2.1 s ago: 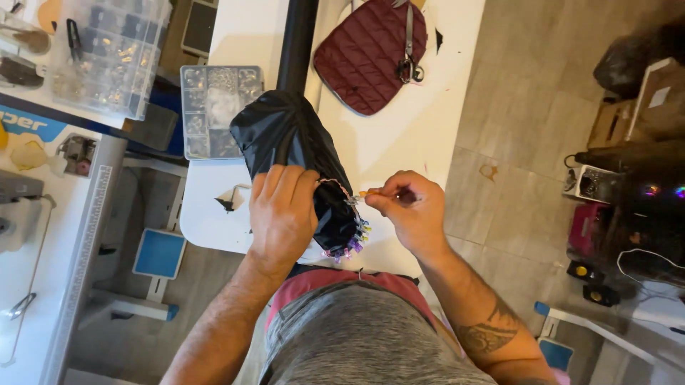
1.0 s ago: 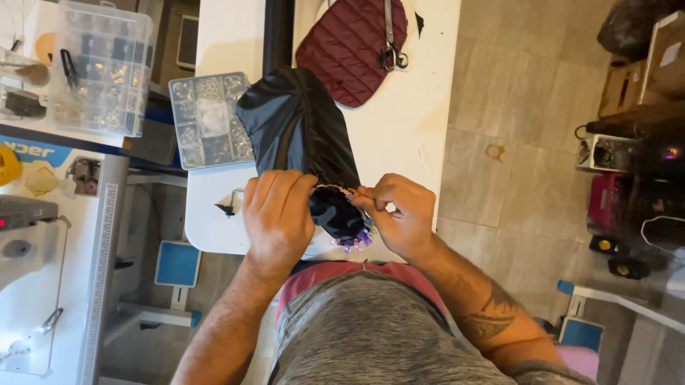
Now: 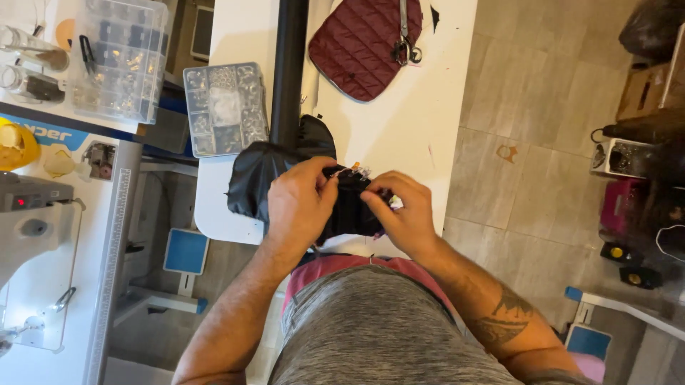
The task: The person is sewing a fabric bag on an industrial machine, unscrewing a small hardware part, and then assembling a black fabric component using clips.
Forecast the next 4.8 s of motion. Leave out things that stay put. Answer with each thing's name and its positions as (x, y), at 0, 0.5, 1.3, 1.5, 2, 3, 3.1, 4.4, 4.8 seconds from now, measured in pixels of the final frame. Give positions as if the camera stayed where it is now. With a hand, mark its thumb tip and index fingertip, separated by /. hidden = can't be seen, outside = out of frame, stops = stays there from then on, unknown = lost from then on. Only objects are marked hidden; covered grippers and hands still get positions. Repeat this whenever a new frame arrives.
black fabric bag panel with clipped edge: (310, 192) (392, 219) (415, 201) (405, 207) (398, 208) (397, 206) (397, 205) (383, 184) (328, 149)
orange sewing clip: (355, 167) (406, 187) hidden hidden hidden hidden hidden hidden (288, 152)
left hand: (335, 179)/(333, 167) (401, 218)/(396, 210) (406, 201)/(404, 200) (395, 199)/(396, 198) (393, 198)/(390, 199) (405, 201)/(400, 189) (402, 201)/(398, 188) (383, 177)/(385, 168) (318, 187)/(315, 193)
right hand: (360, 192)/(365, 188) (402, 227)/(403, 213) (416, 202)/(415, 198) (408, 210)/(412, 202) (402, 208)/(409, 209) (405, 199)/(413, 204) (411, 201)/(418, 204) (408, 177)/(416, 171) (351, 114)/(345, 106)

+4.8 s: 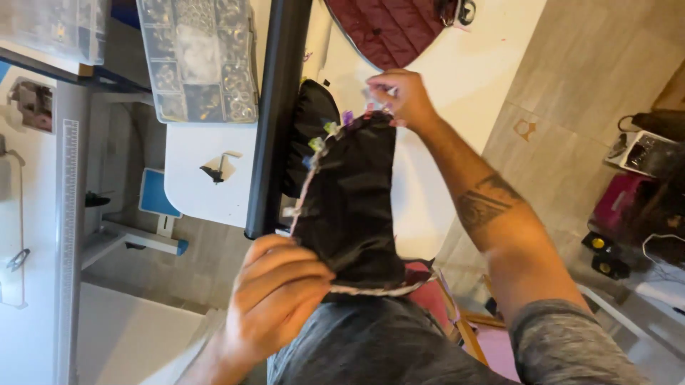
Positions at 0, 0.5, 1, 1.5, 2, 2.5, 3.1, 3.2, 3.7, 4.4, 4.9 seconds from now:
black fabric bag panel with clipped edge: (348, 214) (276, 187) (315, 215) (362, 253) (377, 268) (388, 281) (366, 261) (363, 259) (257, 272) (223, 220) (250, 213)
orange sewing clip: (289, 213) (215, 180) hidden hidden hidden hidden hidden hidden (177, 271) (154, 229) (193, 213)
purple sewing clip: hidden (321, 68) outside (439, 238) (442, 243) hidden hidden hidden (277, 265) (246, 226) (293, 220)
left hand: (329, 279)/(324, 285) (270, 208)/(269, 219) (302, 200)/(303, 203) (363, 228)/(366, 234) (387, 257)/(385, 262) (395, 270)/(396, 275) (353, 236)/(355, 222) (352, 236)/(353, 229) (195, 307)/(214, 312) (173, 265)/(194, 267) (212, 248)/(232, 254)
right hand: (371, 93)/(365, 81) (325, 70)/(332, 71) outside/(401, 384) (446, 252)/(458, 255) (457, 247)/(468, 254) (414, 277)/(428, 248) (390, 247)/(400, 246) (386, 248)/(397, 246) (360, 112)/(361, 100) (320, 97)/(322, 87) (323, 96)/(325, 94)

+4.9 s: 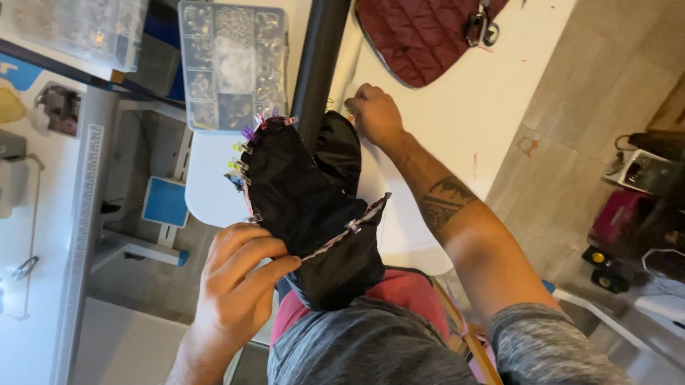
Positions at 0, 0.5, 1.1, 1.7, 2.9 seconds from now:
black fabric bag panel with clipped edge: (310, 219) (346, 216) (452, 251) (411, 210) (381, 214)
purple sewing clip: (354, 227) (415, 210) (513, 251) (459, 215) hidden
small translucent sewing clip: hidden (408, 106) (517, 259) (458, 240) (411, 208)
left hand: (274, 254)/(292, 261) (350, 242)/(367, 242) (444, 248)/(437, 265) (426, 239)/(423, 224) (389, 218)/(398, 207)
right hand: (350, 107)/(351, 106) (404, 115)/(407, 108) (524, 260)/(520, 258) (462, 245)/(461, 243) (422, 203)/(430, 217)

